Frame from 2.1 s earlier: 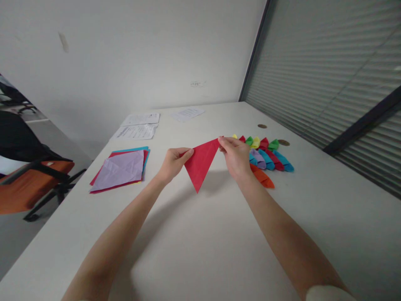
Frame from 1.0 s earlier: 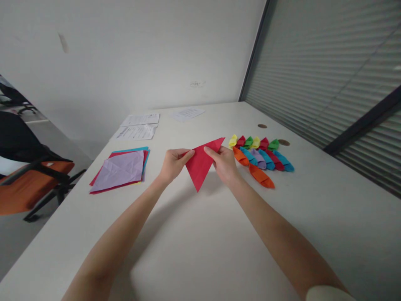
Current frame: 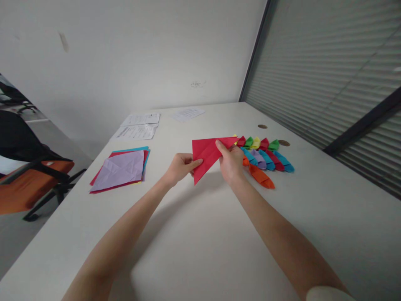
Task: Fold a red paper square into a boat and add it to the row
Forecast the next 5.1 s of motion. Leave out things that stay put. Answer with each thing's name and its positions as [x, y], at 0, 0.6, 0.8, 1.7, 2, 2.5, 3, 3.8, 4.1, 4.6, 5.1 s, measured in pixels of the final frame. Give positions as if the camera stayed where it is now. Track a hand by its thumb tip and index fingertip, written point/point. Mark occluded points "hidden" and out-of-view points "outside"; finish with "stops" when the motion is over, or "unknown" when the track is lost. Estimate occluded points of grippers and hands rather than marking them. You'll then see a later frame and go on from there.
left hand: [206, 160]/[203, 165] [203, 156]/[202, 161] [206, 160]/[202, 166] [204, 162]/[198, 167] [203, 161]/[193, 167] [201, 155]/[201, 154] [200, 155]/[201, 154] [199, 155]/[200, 156] [200, 155]/[202, 155] [202, 157]/[201, 162] [204, 157]/[203, 159]
right hand: [216, 140]/[217, 142] [205, 147]/[206, 149] [211, 143]/[212, 146] [214, 141]/[214, 145] [209, 143]/[209, 145] [201, 150]/[201, 150] [200, 150]/[200, 150] [200, 149]/[199, 151] [200, 151]/[201, 150] [202, 151]/[203, 151] [205, 150]/[206, 152]

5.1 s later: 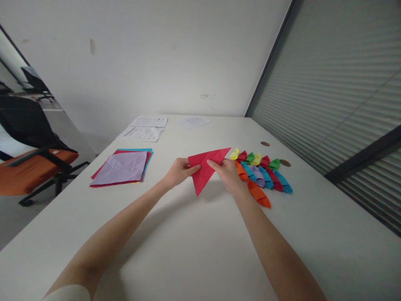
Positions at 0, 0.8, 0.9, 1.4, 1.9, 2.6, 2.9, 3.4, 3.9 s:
red folded paper: [205, 167] [200, 176] [200, 176] [200, 181] [204, 180] stops
left hand: [203, 167]/[203, 169] [197, 176]/[198, 178] [197, 176]/[196, 179] [196, 178]/[195, 173] [195, 180]/[196, 171] [195, 179]/[194, 174] [197, 184]/[197, 174] stops
right hand: [206, 161]/[206, 162] [200, 175]/[200, 181] [201, 176]/[200, 182] [203, 180]/[199, 175] [205, 181]/[204, 171] [212, 175]/[205, 169] [213, 175]/[207, 169] [211, 172]/[207, 170] [209, 175]/[208, 167]

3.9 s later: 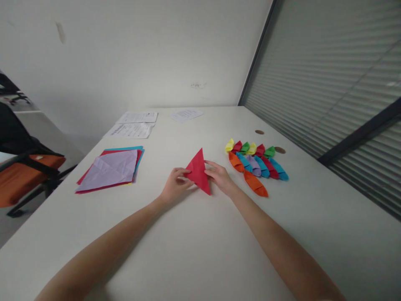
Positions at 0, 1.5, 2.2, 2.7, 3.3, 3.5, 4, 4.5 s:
red folded paper: [199, 172] [196, 172] [194, 172] [191, 173] [189, 176] [189, 176] [190, 176] [192, 177]
left hand: [194, 183]/[191, 173] [194, 181]/[190, 168] [176, 171]/[160, 156] [194, 190]/[196, 180] [192, 187]/[195, 182] [192, 187]/[195, 180] [191, 187]/[197, 180] [201, 200]/[199, 191]
right hand: [204, 170]/[202, 161] [204, 165]/[198, 171] [205, 174]/[203, 164] [205, 182]/[195, 179] [202, 185]/[198, 183] [204, 186]/[200, 185] [205, 185]/[207, 186] [202, 172]/[202, 176]

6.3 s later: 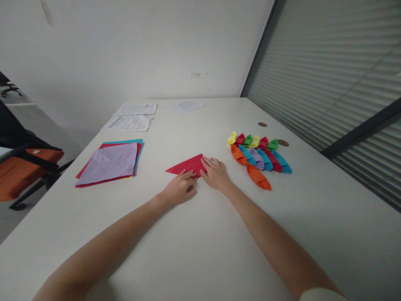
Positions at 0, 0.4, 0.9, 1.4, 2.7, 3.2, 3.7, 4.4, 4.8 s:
left hand: [192, 187]/[198, 184] [190, 187]/[199, 181] [188, 184]/[199, 181] [188, 183]/[197, 181] [187, 183]/[197, 181] [188, 184]/[198, 177] [191, 184]/[199, 179] [184, 180]/[197, 173] [191, 186]/[200, 178]

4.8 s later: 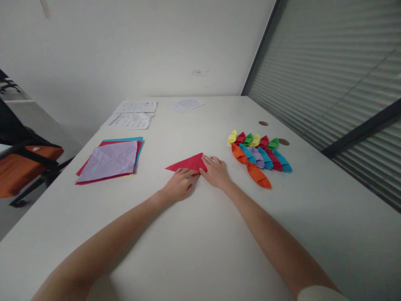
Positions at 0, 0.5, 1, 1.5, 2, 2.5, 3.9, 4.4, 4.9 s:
red folded paper: [194, 163] [194, 163] [194, 162] [193, 162] [193, 163] [194, 164] [188, 164] [187, 149] [197, 168]
left hand: [191, 184]/[201, 177] [193, 186]/[202, 178] [194, 188]/[203, 179] [193, 187]/[202, 179] [193, 188]/[201, 179] [193, 187]/[200, 180] [191, 176]/[192, 170] [185, 156]/[187, 157] [188, 167]/[188, 159]
right hand: [201, 168]/[202, 157] [201, 168]/[202, 157] [203, 164]/[202, 154] [199, 182]/[198, 173] [208, 172]/[209, 166] [210, 171]/[209, 166] [198, 173]/[195, 174] [201, 160]/[214, 139] [203, 167]/[202, 152]

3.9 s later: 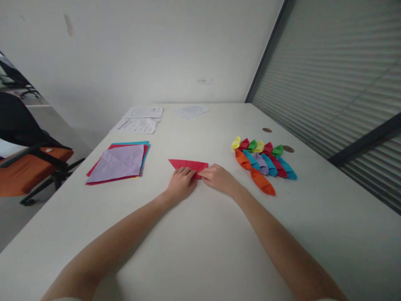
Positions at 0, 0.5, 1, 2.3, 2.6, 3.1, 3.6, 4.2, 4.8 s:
red folded paper: [193, 168] [193, 154] [201, 172] [201, 172] [201, 172] [204, 170] [206, 171] [205, 171] [201, 168]
left hand: [195, 180]/[197, 174] [190, 160]/[193, 161] [193, 171]/[192, 163] [196, 180]/[200, 177] [197, 180]/[200, 177] [199, 184]/[203, 179] [203, 193]/[206, 186] [205, 193]/[206, 189] [197, 184]/[200, 175]
right hand: [202, 178]/[199, 178] [206, 165]/[218, 145] [207, 171]/[207, 157] [209, 172]/[212, 177] [208, 171]/[214, 175] [211, 168]/[214, 172] [212, 166]/[211, 164] [209, 171]/[209, 164] [213, 181]/[209, 180]

